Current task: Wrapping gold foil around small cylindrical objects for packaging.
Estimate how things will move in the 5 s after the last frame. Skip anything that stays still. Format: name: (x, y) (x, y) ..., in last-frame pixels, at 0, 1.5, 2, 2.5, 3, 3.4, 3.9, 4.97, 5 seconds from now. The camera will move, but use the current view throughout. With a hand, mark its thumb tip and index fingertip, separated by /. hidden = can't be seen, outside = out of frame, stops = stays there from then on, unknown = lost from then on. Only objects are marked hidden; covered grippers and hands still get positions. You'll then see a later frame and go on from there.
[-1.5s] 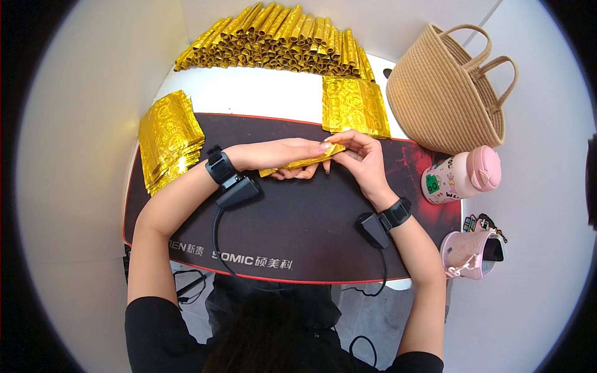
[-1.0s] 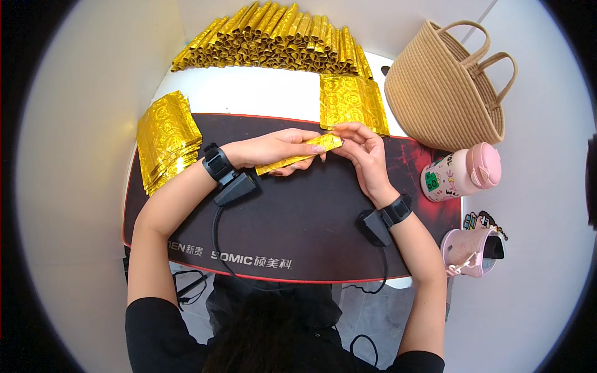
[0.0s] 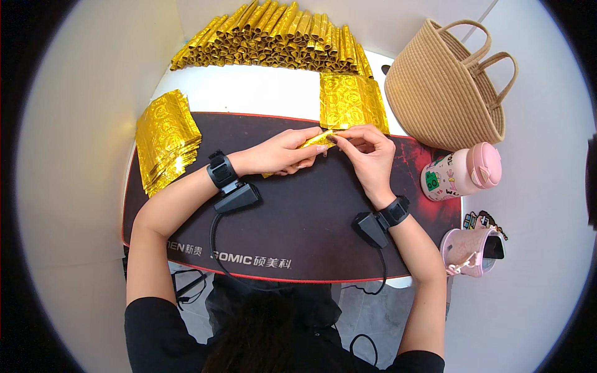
rolled gold foil tube: (306, 148) (298, 150) (301, 153) (298, 154) (295, 154) (295, 153) (295, 154) (315, 141) (318, 139)
left hand: (324, 149)/(322, 154) (321, 149)/(327, 149) (325, 154)/(329, 153) (322, 158)/(325, 162) (321, 159)/(325, 161) (322, 160)/(325, 157) (322, 163)/(330, 155) (321, 147)/(322, 155) (319, 145)/(322, 153)
right hand: (337, 140)/(342, 132) (336, 143)/(341, 132) (337, 142)/(339, 131) (330, 145)/(330, 137) (328, 146)/(324, 141) (328, 149)/(327, 144) (326, 148)/(323, 144) (340, 135)/(342, 133) (341, 134)/(344, 132)

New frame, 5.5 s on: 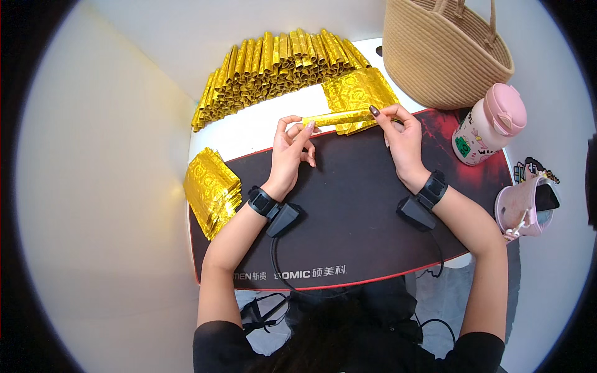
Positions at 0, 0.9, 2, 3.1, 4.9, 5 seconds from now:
rolled gold foil tube: (341, 117) (341, 124) (341, 126) (334, 126) (209, 84) (210, 83)
left hand: (310, 125)/(305, 120) (315, 128)/(311, 119) (322, 133)/(328, 125) (306, 130)/(315, 126) (213, 87)/(217, 86) (214, 87)/(217, 86)

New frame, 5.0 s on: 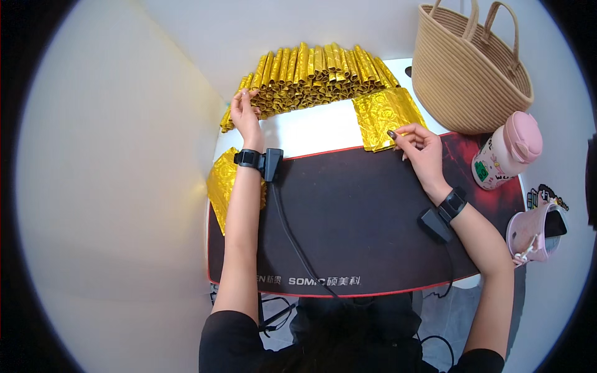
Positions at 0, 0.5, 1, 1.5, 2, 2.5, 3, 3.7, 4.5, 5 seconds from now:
gold foil sheet with paper backing: (388, 116) (386, 119) (384, 121) (370, 147) (361, 159) (357, 167) (360, 166) (361, 172) stops
left hand: (246, 91)/(250, 90) (309, 105)/(310, 104) (350, 125)/(350, 121) (343, 144)/(344, 135) (336, 142)/(341, 135) (318, 138)/(326, 132) (341, 141)/(334, 128) (346, 150)/(344, 133) (347, 151)/(348, 140) (348, 153)/(350, 147)
right hand: (396, 136)/(395, 135) (385, 154)/(381, 134) (388, 150)/(388, 141) (401, 128)/(399, 124) (387, 143)/(384, 135) (386, 152)/(379, 143) stops

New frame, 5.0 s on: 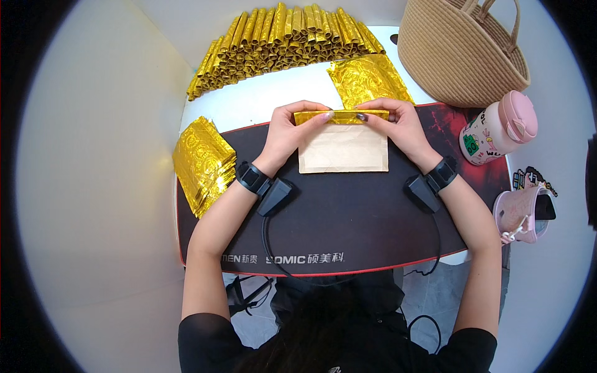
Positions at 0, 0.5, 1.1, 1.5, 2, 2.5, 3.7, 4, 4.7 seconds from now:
gold foil sheet with paper backing: (343, 141) (336, 136) (340, 117) (349, 116) (350, 119) (347, 122) (334, 156) (337, 156) (339, 157)
left hand: (327, 118)/(329, 112) (317, 105)/(320, 106) (315, 102)/(319, 97) (329, 115)/(332, 98) (333, 124)/(331, 110) (331, 123)/(332, 114) (333, 124)/(340, 115) (330, 123)/(338, 111) (324, 114)/(330, 113)
right hand: (365, 119)/(358, 108) (363, 124)/(357, 89) (364, 126)/(358, 123) (372, 111)/(372, 98) (372, 108)/(379, 94) (372, 113)/(372, 91) (362, 124)/(359, 116) (365, 125)/(359, 115) (367, 123)/(358, 116)

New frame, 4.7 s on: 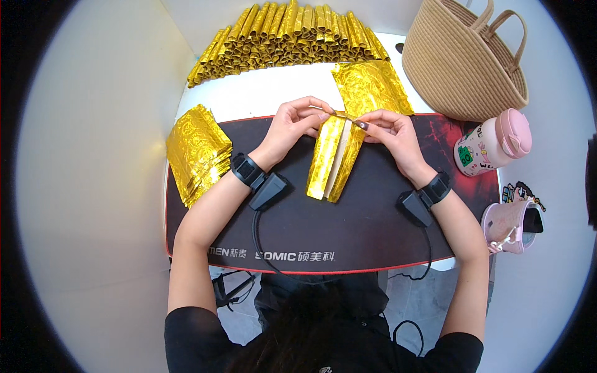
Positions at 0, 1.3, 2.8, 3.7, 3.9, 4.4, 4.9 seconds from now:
gold foil sheet with paper backing: (336, 157) (334, 142) (341, 133) (337, 117) (341, 113) (352, 106) (349, 100)
left hand: (325, 113)/(331, 112) (316, 107)/(325, 112) (315, 102)/(327, 101) (304, 94)/(314, 90) (305, 94)/(312, 85) (321, 104)/(322, 79) (319, 107)/(319, 76)
right hand: (367, 126)/(358, 118) (346, 186)/(326, 173) (347, 173)/(342, 167) (352, 143)/(348, 137) (359, 132)/(370, 120) (379, 116)/(387, 104) (375, 121)/(385, 91)

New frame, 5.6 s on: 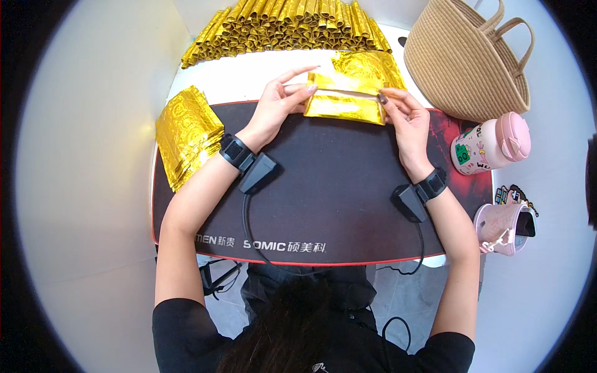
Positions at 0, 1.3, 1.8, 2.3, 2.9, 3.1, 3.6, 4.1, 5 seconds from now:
gold foil sheet with paper backing: (345, 97) (346, 105) (344, 105) (348, 111) (344, 111) (347, 111) (348, 111) (346, 110) (338, 114)
left hand: (310, 83)/(313, 67) (317, 94)/(325, 84) (316, 99)/(323, 92) (317, 108)/(326, 100) (312, 107)/(321, 103) (319, 111)/(329, 100) (327, 113)/(334, 101) (325, 112)/(333, 98) (313, 96)/(324, 102)
right hand: (383, 101)/(382, 89) (381, 101)/(378, 89) (381, 106)/(376, 95) (376, 110)/(377, 103) (370, 108)/(369, 94) (372, 110)/(371, 96) (374, 110)/(373, 96) (372, 113)/(372, 100) (360, 114)/(359, 106)

